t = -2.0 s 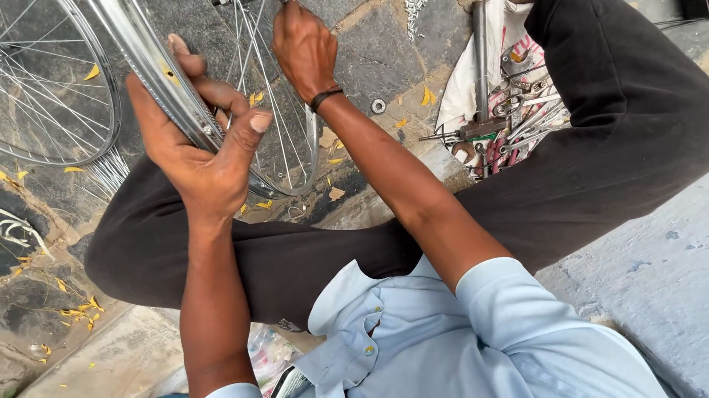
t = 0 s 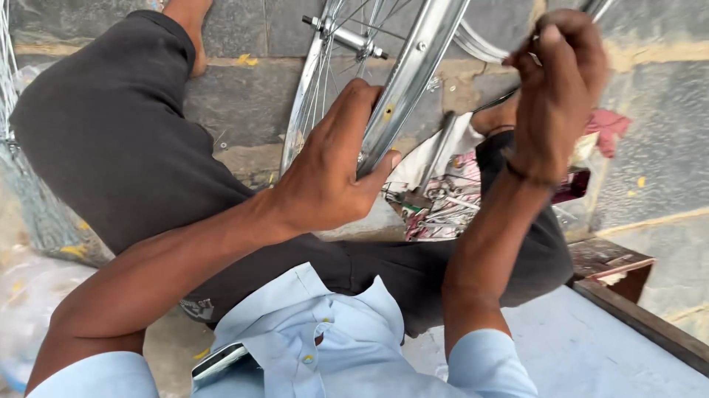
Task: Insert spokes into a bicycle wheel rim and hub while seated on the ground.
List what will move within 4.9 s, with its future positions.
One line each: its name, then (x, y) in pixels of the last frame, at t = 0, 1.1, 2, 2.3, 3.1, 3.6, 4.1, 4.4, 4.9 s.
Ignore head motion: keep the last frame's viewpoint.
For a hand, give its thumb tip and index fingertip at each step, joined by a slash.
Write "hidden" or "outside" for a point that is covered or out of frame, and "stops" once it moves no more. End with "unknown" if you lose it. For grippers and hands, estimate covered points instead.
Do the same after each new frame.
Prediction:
silver bicycle wheel with hub and spokes: (371, 66) (318, 112) (349, 108) (344, 108) (354, 114) (359, 116) (364, 122) (358, 120) (355, 119)
left hand: (396, 156)/(389, 102) (364, 168)/(374, 113) (361, 125)/(366, 68) (339, 104)/(360, 69) (369, 118)/(372, 67) (372, 127)/(373, 101) (370, 126)/(371, 84) (369, 132)/(369, 83) (366, 109)/(366, 77)
right hand: (513, 65)/(513, 61) (375, 134)/(385, 84) (355, 93)/(323, 90) (359, 103)/(331, 104) (367, 107)/(343, 99) (372, 115)/(346, 102) (380, 120)/(356, 112) (367, 114)/(346, 111) (373, 106)/(355, 110)

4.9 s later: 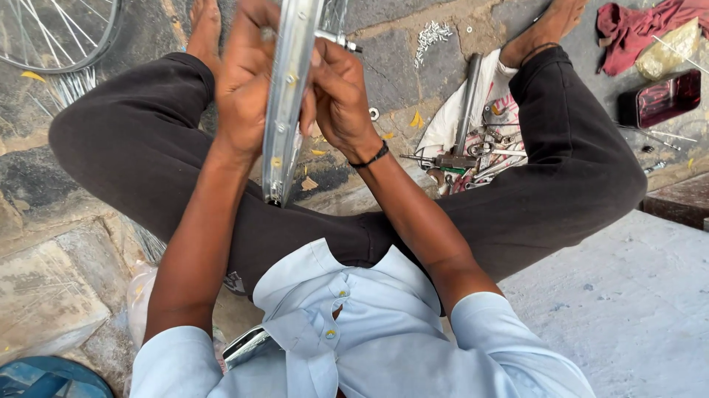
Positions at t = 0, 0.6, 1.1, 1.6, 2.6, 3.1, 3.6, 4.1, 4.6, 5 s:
silver bicycle wheel with hub and spokes: (294, 72) outside outside (268, 7) (294, 82) (315, 105) (331, 73) (328, 66) (302, 56) (315, 77)
round metal spoke key: (373, 114) (373, 114) (373, 114) (373, 114) (373, 114) (373, 114) (373, 114) (373, 114) (373, 114) (387, 109)
left hand: (284, 55)/(277, 23) (311, 56)/outside (315, 49)/outside (331, 70)/(293, 23) (277, 55)/(287, 42) (297, 57)/(301, 71) (292, 44)/(280, 24) (247, 83)/(263, 69) (223, 64)/(233, 59) (272, 80)/(276, 55)
right hand: (318, 57)/(305, 66) (429, 31)/(437, 30) (442, 39)/(447, 36) outside (322, 50)/(304, 44) (320, 51)/(300, 62) (302, 54)/(277, 29) (302, 43)/(281, 53) (403, 79)/(402, 78) (393, 122)/(386, 110)

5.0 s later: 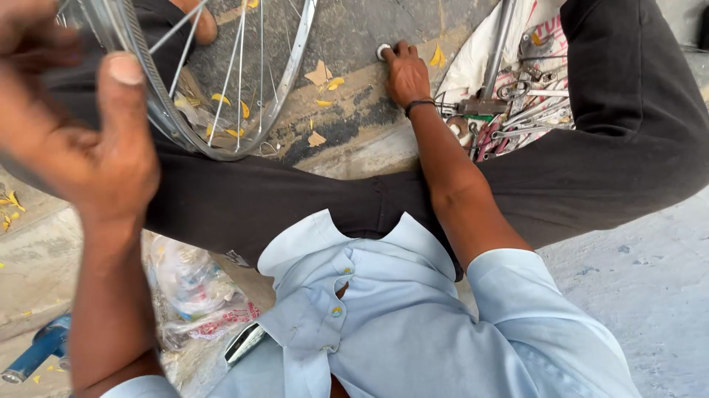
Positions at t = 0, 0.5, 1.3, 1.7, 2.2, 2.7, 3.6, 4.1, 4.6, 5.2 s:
silver bicycle wheel with hub and spokes: (205, 61) (198, 62) (202, 36) (213, 18) (222, 18) (215, 15) (232, 6) outside outside outside
round metal spoke key: (384, 52) (347, 48) (175, 31) (167, 67) (161, 64) (157, 66) (162, 68) hidden hidden hidden
left hand: (139, 75)/(127, 40) (100, 85)/(80, 33) (113, 91)/(77, 33) (125, 86)/(112, 58) (113, 74)/(112, 64) (105, 69)/(109, 49) (124, 82)/(116, 51) outside outside outside
right hand: (392, 68)/(383, 54) outside (180, 76)/(185, 12) (205, 73)/(165, 41) (186, 92)/(171, 50) (195, 94)/(165, 31) (192, 95)/(149, 27) (286, 4)/(272, 9) unknown

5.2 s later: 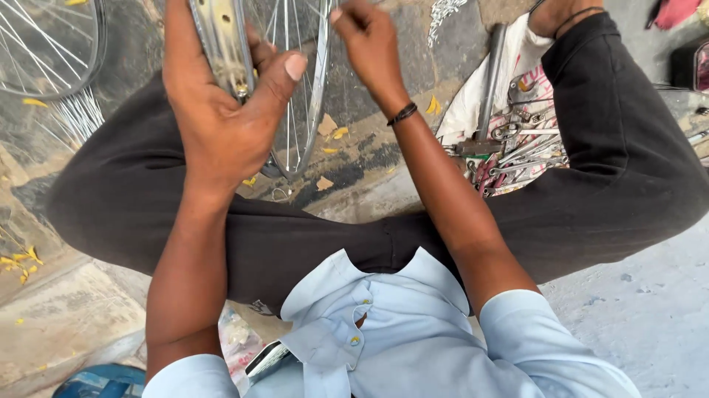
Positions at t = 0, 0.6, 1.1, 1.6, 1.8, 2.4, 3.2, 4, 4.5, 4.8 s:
silver bicycle wheel with hub and spokes: (266, 61) (261, 60) (263, 76) (262, 72) (257, 81) (259, 73) outside (205, 124) (234, 80) (244, 85)
left hand: (292, 49)/(232, 13) (309, 106)/(240, 45) (309, 100)/(226, 20) (301, 89)/(234, 35) (293, 75)/(232, 24) (305, 99)/(263, 31) (306, 111)/(249, 67) (317, 148)/(261, 123) (254, 115)/(242, 83) (232, 135)/(190, 71)
right hand: (341, 9)/(344, 15) (306, 10)/outside (321, 12)/(327, 15) (314, 6)/(319, 5) (312, 21)/(310, 5) (294, 17)/(293, 7) (453, 14)/(456, 9) (242, 149)/(198, 115) (312, 75)/(308, 48) (301, 111)/(269, 62)

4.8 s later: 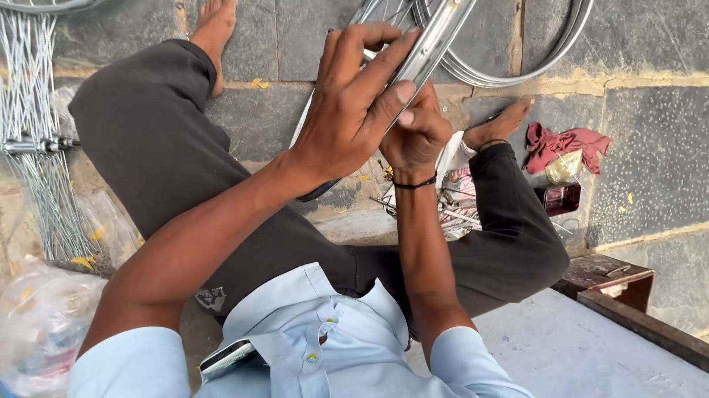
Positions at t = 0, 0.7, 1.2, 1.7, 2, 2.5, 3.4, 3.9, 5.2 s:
silver bicycle wheel with hub and spokes: (399, 66) (389, 97) (381, 94) (385, 91) (379, 101) (414, 35) (425, 14) (371, 46) (401, 34)
left hand: (409, 87)/(408, 37) (404, 74)/(422, 40) (419, 79)/(434, 53) (423, 86)/(432, 52) (414, 76)/(417, 52) (419, 97)/(418, 38) (430, 92)/(414, 45) (419, 107)/(408, 67) (400, 65)/(402, 9)
right hand: (403, 105)/(391, 65) (390, 94)/(379, 82) (385, 94)/(382, 91) (393, 95)/(389, 86) (413, 77)/(403, 61) (430, 100)/(433, 100) (481, 48)/(480, 45) (414, 75)/(437, 29) (406, 73)/(395, 35)

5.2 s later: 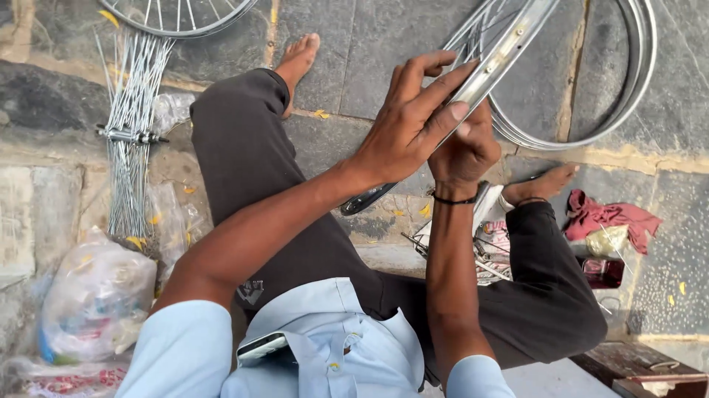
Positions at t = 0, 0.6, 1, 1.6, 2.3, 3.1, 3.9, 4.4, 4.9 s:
silver bicycle wheel with hub and spokes: (465, 83) (463, 81) (458, 99) (441, 97) (478, 103) (475, 57) (416, 86) (464, 80) (471, 79)
left hand: (463, 109)/(472, 62) (464, 111)/(478, 65) (473, 91)/(473, 55) (474, 136)/(470, 89) (484, 134)/(479, 86) (474, 119)/(465, 85) (463, 134)/(460, 97) (470, 94)/(472, 61) (471, 97)/(478, 59)
right hand: (464, 117)/(457, 82) (466, 115)/(461, 79) (479, 101)/(473, 77) (447, 89)/(449, 86) (467, 112)/(460, 117) (507, 115)/(504, 115) (463, 101)/(465, 77) (476, 99)/(470, 91) (468, 111)/(460, 75)

